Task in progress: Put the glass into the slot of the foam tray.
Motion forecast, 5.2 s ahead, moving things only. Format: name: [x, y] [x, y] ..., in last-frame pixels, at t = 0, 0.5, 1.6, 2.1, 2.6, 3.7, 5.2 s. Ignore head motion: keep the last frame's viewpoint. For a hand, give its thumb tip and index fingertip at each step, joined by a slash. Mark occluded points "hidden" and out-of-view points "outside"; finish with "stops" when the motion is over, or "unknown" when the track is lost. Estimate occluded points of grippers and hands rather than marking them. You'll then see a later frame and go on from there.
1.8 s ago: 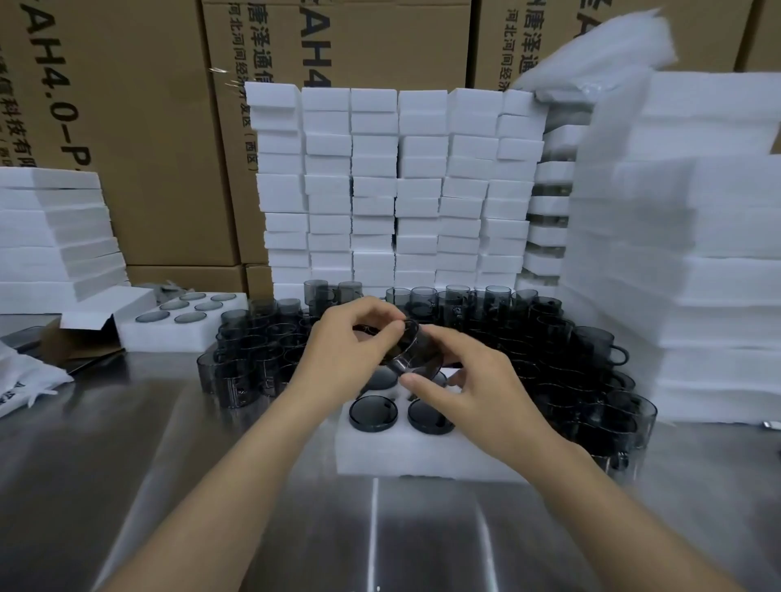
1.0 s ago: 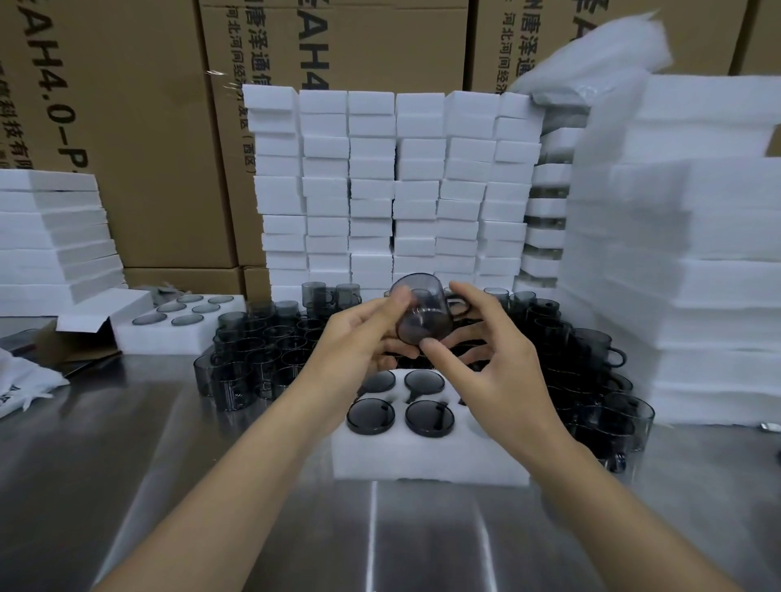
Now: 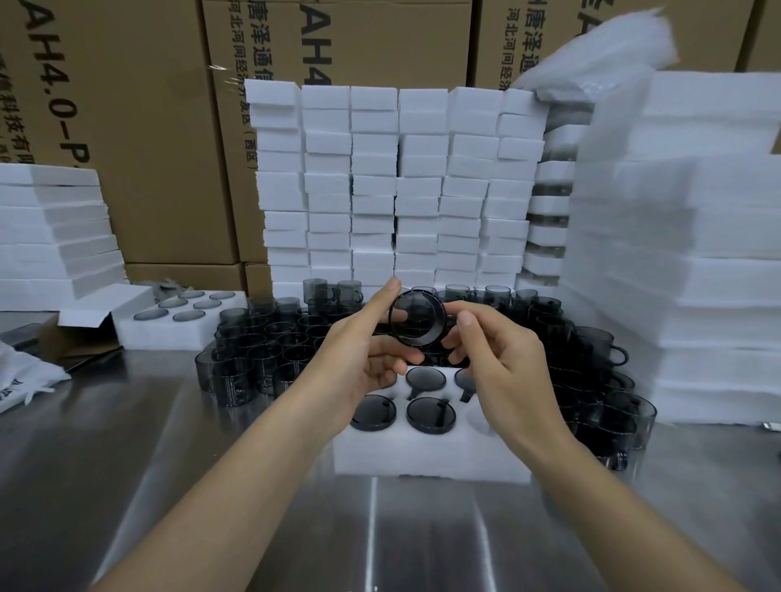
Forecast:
smoky glass cup with handle: [417, 316] [421, 315] [432, 313] [425, 287] [415, 291] [427, 306] [493, 384]
left hand: [400, 278]/[413, 315] [407, 284]/[425, 320] [453, 335]/[427, 275] [440, 317]/[411, 244] [411, 277]/[399, 271] [410, 298]/[444, 302] [533, 414]/[495, 359]
right hand: [468, 315]/[443, 307] [470, 315]/[450, 301] [472, 313]/[472, 265] [458, 323]/[491, 243] [416, 342]/[467, 263] [426, 336]/[446, 277] [514, 301]/[498, 300]

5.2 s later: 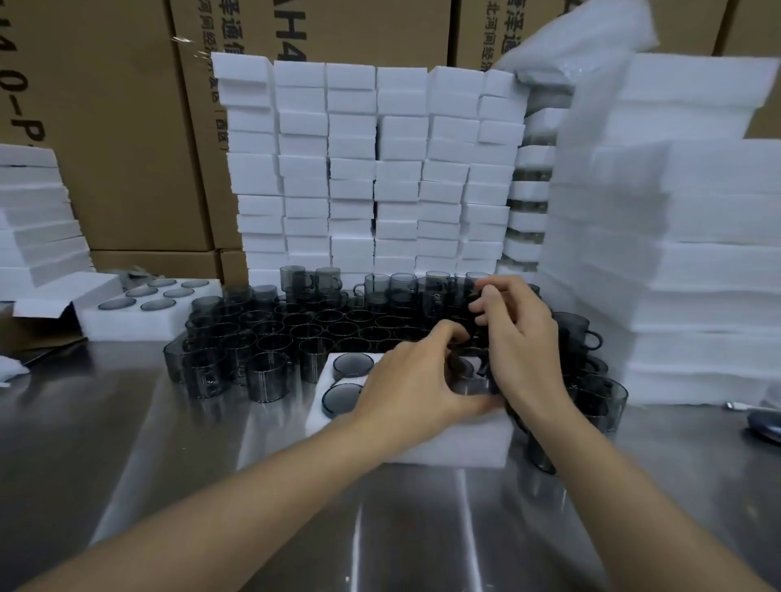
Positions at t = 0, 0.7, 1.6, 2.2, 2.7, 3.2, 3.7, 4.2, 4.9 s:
smoky glass cup with handle: [469, 371] [470, 388] [470, 400] [469, 412] [467, 407] [467, 408] [489, 357] [470, 392] [468, 395]
left hand: [507, 399]/[471, 345] [507, 411]/[465, 371] [488, 421]/[473, 378] [472, 414]/[475, 377] [465, 421]/[455, 384] [470, 428]/[451, 394] [468, 428]/[449, 394] [460, 424]/[454, 385] [459, 394]/[455, 373]
right hand: [490, 288]/[474, 286] [466, 329]/[461, 345] [459, 356]/[446, 363] [460, 364]/[440, 355] [461, 393]/[467, 391] [461, 383]/[464, 389] [487, 328]/[495, 338] [466, 360]/[475, 369] [456, 369]/[458, 371]

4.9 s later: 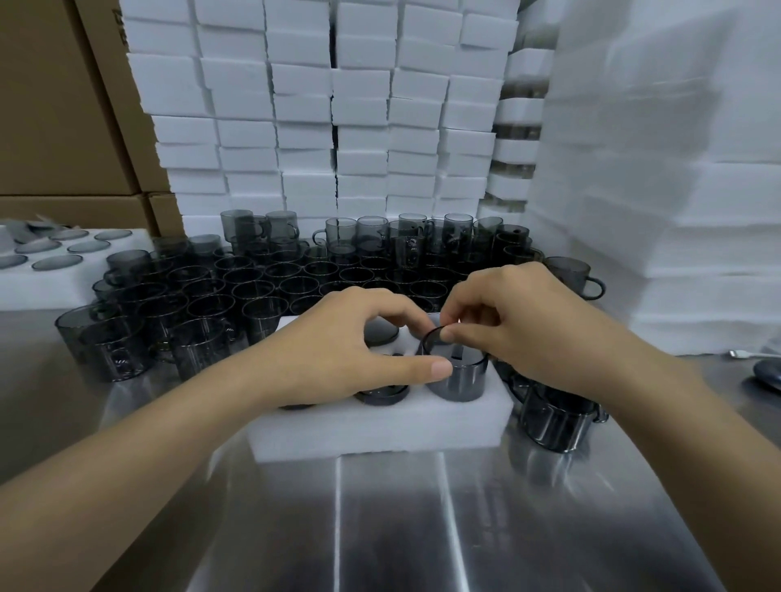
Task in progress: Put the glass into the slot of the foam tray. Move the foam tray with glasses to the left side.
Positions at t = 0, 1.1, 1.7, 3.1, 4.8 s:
left hand: [447, 368]/[439, 338] [426, 351]/[438, 334] [420, 354]/[428, 336] [302, 348]/[253, 421] unknown
right hand: [440, 332]/[443, 334] [450, 379]/[445, 341] [438, 400]/[448, 360] [453, 347]/[523, 371] unknown

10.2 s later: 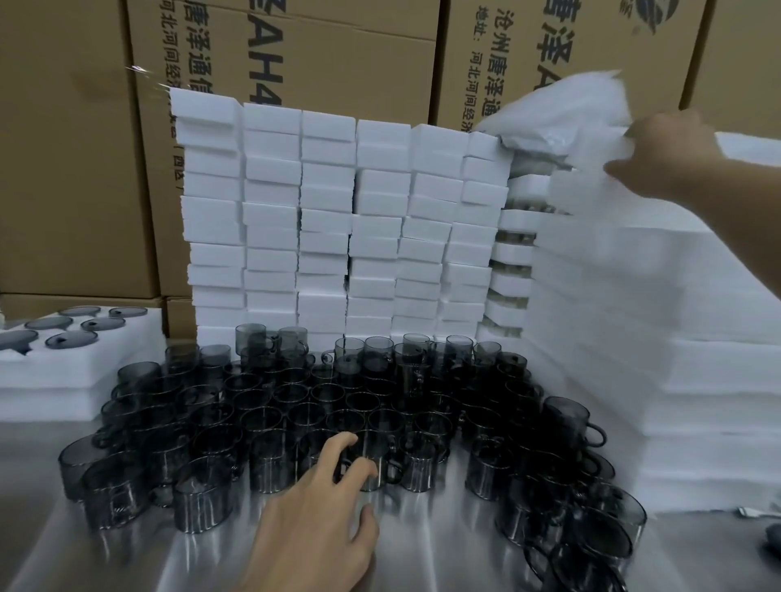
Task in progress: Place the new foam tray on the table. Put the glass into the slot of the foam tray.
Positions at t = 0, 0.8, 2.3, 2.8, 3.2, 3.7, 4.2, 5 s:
empty white foam tray: [665, 159] [377, 436] [371, 585] [348, 575] stops
smoky glass cup with handle: [411, 361] [411, 361] [411, 361] [411, 361] [411, 361] [411, 361] [415, 364] [341, 442]
left hand: [379, 498]/[380, 467] [271, 394]/[278, 380] [306, 563]/[315, 525] [206, 465]/[221, 452] [247, 459]/[254, 457] [246, 468]/[245, 484] [248, 469]/[248, 481] [324, 492]/[317, 425]
right hand: [610, 160]/[643, 148] [276, 565]/[303, 535] [360, 552]/[356, 530] [418, 482]/[410, 491] [415, 473]/[402, 482] [415, 378]/[421, 344] [415, 386]/[415, 378] [367, 499]/[364, 467]

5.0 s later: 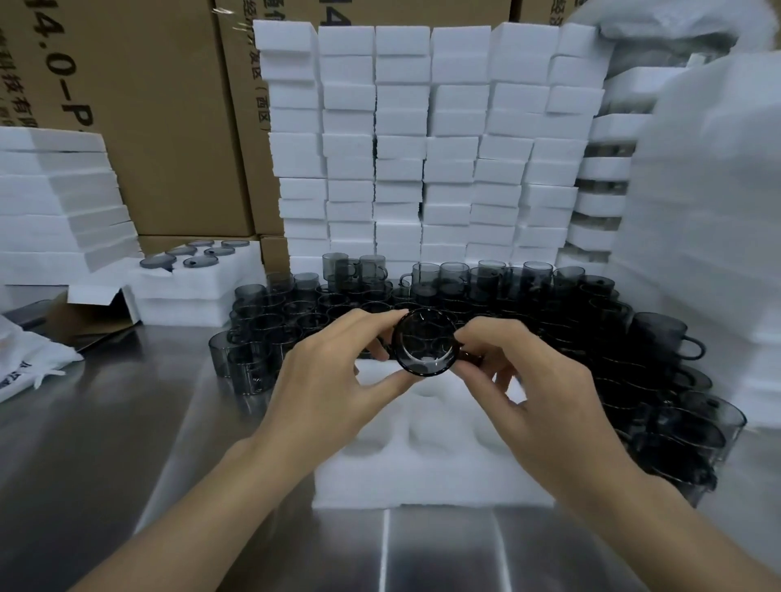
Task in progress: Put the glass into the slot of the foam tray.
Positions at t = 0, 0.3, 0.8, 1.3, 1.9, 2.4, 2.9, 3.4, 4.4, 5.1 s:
smoky glass cup with handle: [426, 341] [426, 343] [436, 340] [432, 352] [448, 332] [439, 348] [451, 352] [448, 339] [449, 366] [449, 381]
left hand: [418, 364]/[409, 313] [418, 362]/[409, 309] [419, 361]/[412, 293] [420, 363]/[411, 283] [435, 373]/[418, 271] [447, 367]/[417, 272] [447, 368]/[408, 273] [432, 355]/[405, 268] [437, 358]/[423, 319] [441, 362]/[461, 358]
right hand: [458, 367]/[457, 335] [460, 363]/[460, 353] [465, 362]/[457, 361] [465, 364]/[462, 358] [491, 343]/[482, 341] [493, 322]/[475, 317] [512, 322]/[470, 325] [506, 324]/[468, 324] [453, 376]/[490, 311] [441, 393]/[466, 306]

